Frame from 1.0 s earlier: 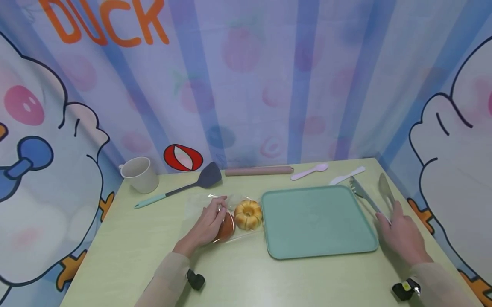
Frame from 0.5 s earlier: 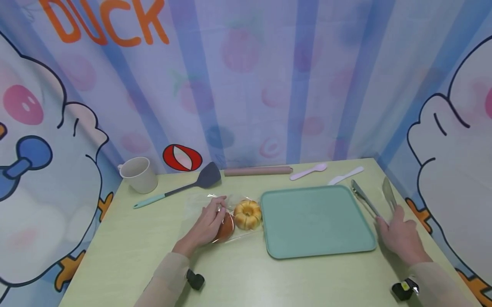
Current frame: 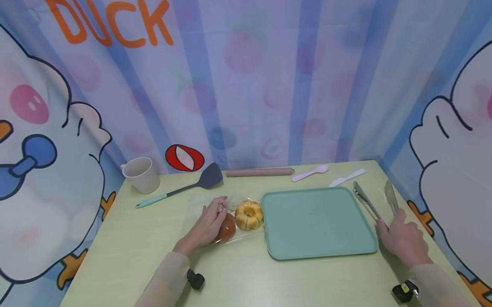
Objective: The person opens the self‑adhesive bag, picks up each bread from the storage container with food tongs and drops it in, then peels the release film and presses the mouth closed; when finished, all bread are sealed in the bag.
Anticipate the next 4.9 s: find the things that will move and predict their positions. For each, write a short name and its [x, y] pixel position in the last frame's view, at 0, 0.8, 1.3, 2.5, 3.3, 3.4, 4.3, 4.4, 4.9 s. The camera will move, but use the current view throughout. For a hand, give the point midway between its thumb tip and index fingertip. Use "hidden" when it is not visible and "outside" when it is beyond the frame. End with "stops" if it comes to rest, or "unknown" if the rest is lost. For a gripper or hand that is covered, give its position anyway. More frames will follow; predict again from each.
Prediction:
clear plastic bag with two breads: [231, 219] [231, 219] [231, 219] [236, 220] [239, 214] [240, 212] [240, 201] stops
left hand: [228, 204] [238, 193] [253, 192] [255, 193] [235, 179] [233, 178] [212, 167] [209, 167] [205, 169]
right hand: [379, 212] [327, 200] [272, 219] [251, 232] [259, 212] [260, 209] [269, 178] [269, 176] [268, 170]

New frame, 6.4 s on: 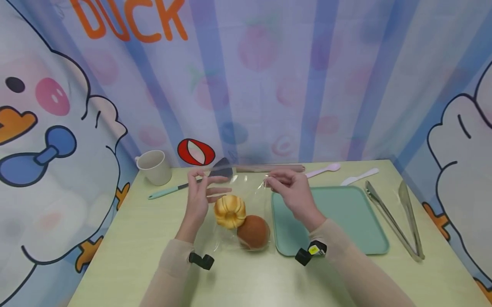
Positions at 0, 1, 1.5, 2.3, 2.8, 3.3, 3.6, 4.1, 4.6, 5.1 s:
clear plastic bag with two breads: [242, 214] [248, 213] [254, 215] [256, 215] stops
left hand: [208, 174] [236, 180] [257, 171] [255, 169] [251, 169] [256, 171] [256, 171] [251, 170] [254, 173] [256, 172]
right hand: [266, 174] [257, 174] stops

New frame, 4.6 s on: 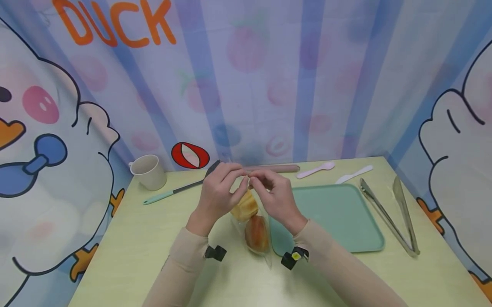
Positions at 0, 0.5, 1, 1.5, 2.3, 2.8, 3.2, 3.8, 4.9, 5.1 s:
clear plastic bag with two breads: [251, 217] [252, 216] [252, 217] [252, 215] [251, 210] [253, 209] [254, 208] [246, 209] stops
thin release film strip: hidden hidden hidden [245, 176] [236, 173] [229, 172] [226, 173] [220, 175] [184, 171] [180, 173]
left hand: [247, 174] [249, 173] [245, 173] [234, 168] [228, 170] [218, 172] [215, 173] [208, 169] [161, 165] [155, 166]
right hand: [248, 176] [249, 175] [247, 177] [251, 175] [257, 172] [259, 171] [261, 169] [262, 166] stops

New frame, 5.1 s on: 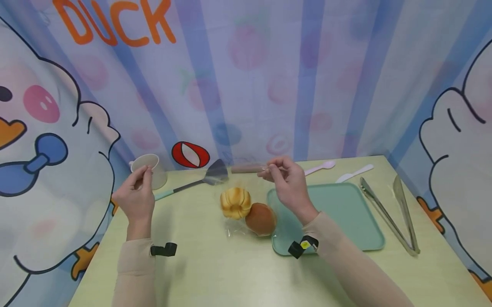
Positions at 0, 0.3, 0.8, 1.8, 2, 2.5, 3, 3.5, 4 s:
thin release film strip: [180, 172] [175, 175] [182, 206] [177, 217] stops
left hand: [156, 165] [149, 168] [168, 180] [217, 169] [223, 170] [214, 173] stops

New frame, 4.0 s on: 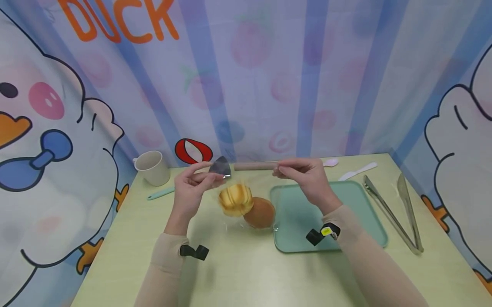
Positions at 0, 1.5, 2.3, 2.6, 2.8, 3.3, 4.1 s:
clear plastic bag with two breads: [248, 201] [254, 200] [243, 204] [247, 208] [246, 209] [242, 209] [244, 217]
left hand: [218, 169] [219, 174] [222, 166] [230, 169] [235, 171] [213, 168] [216, 169]
right hand: [275, 166] [280, 169] [266, 157] [239, 172] [240, 177] [257, 176] [264, 172]

